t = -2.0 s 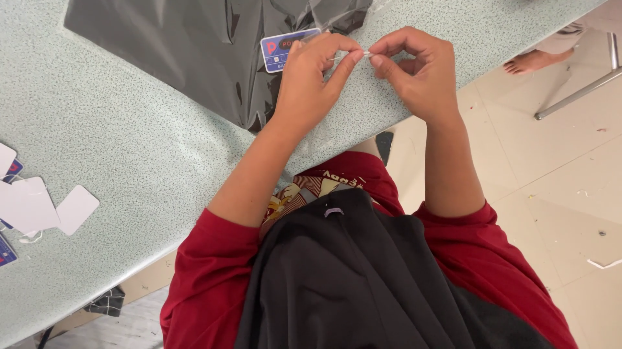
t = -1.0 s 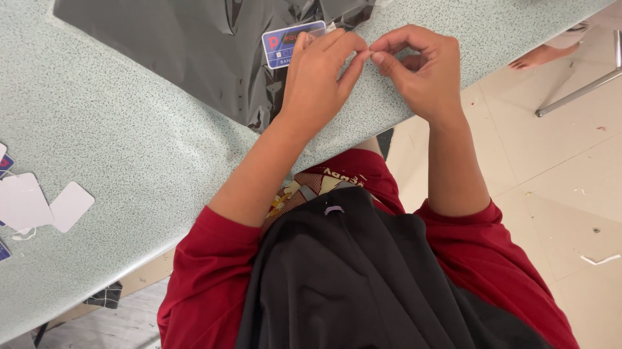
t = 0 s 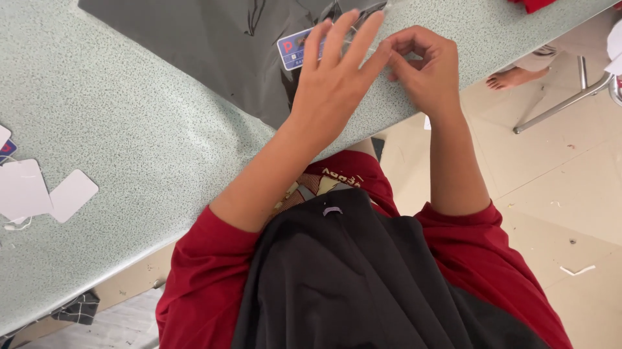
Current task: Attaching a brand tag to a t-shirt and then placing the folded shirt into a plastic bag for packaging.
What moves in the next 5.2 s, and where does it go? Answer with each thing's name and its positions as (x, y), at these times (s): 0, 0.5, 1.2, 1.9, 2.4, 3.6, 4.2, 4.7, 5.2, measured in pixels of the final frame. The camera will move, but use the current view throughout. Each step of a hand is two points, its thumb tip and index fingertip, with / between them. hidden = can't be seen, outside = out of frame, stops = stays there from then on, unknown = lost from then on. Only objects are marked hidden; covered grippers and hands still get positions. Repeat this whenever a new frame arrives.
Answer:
dark folded t-shirt in clear plastic bag: (228, 41) (228, 41) (228, 41) (228, 41) (228, 41) (228, 41) (248, 51) (237, 46) (254, 47)
blue brand tag with white string: (304, 47) (312, 43) (313, 42) (310, 45) (307, 47) (313, 44) (316, 44) (313, 35) (313, 35)
left hand: (360, 47)/(383, 43) (383, 39)/(383, 52) (360, 52)/(354, 78) (365, 36)/(358, 48) (365, 39)/(358, 56) (367, 26)/(368, 44) (380, 38)/(388, 47) (352, 128)/(377, 112) (309, 142)/(316, 149)
right hand: (383, 48)/(382, 49) (385, 53)/(385, 53) (393, 53)/(390, 50) (390, 52)/(390, 50) (388, 49)/(387, 47) (388, 49)/(384, 50) (339, 53)/(327, 53) (305, 49)/(293, 21) (353, 27)/outside

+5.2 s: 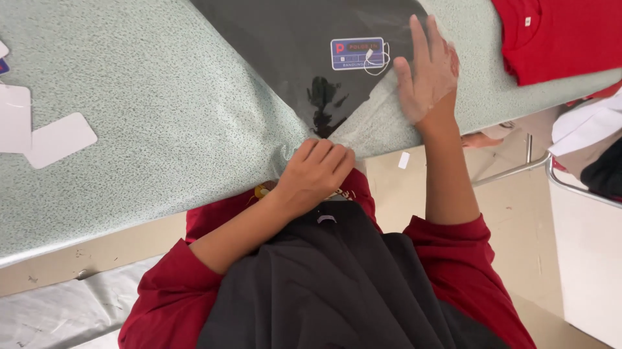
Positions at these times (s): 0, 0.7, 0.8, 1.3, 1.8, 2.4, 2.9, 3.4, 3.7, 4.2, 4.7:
dark folded t-shirt in clear plastic bag: (316, 47) (312, 61) (304, 63) (284, 81) (282, 76) (284, 87) (283, 60) (283, 60) (283, 60) (294, 57) (108, 122)
blue brand tag with white string: (358, 53) (343, 61) (326, 63) (290, 80) (291, 75) (288, 109) (286, 110) (286, 110) (286, 110) (297, 116) outside
left hand: (340, 146)/(343, 154) (270, 149)/(300, 152) (255, 146)/(270, 150) (217, 140)/(213, 111) (184, 105)/(190, 108) (170, 169)/(207, 159) (291, 110)/(255, 60) (295, 125)/(250, 58) (295, 128)/(250, 61) (227, 128)/(195, 100) (4, 111)/outside
right hand: (399, 57)/(415, 20) (432, 49)/(433, 51) (414, 57)/(417, 41) (383, 121)/(386, 110) (394, 98)/(403, 97) (417, 145)/(394, 146) (314, 106)/(317, 59) (269, 97)/(243, 55) outside outside (287, 17)/(304, 19)

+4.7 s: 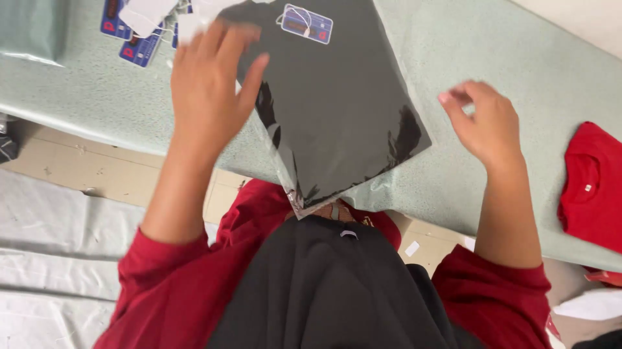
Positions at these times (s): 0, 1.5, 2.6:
dark folded t-shirt in clear plastic bag: (326, 97) outside outside
left hand: (265, 56)/(256, 44) outside outside
right hand: (443, 96)/(447, 103) outside outside

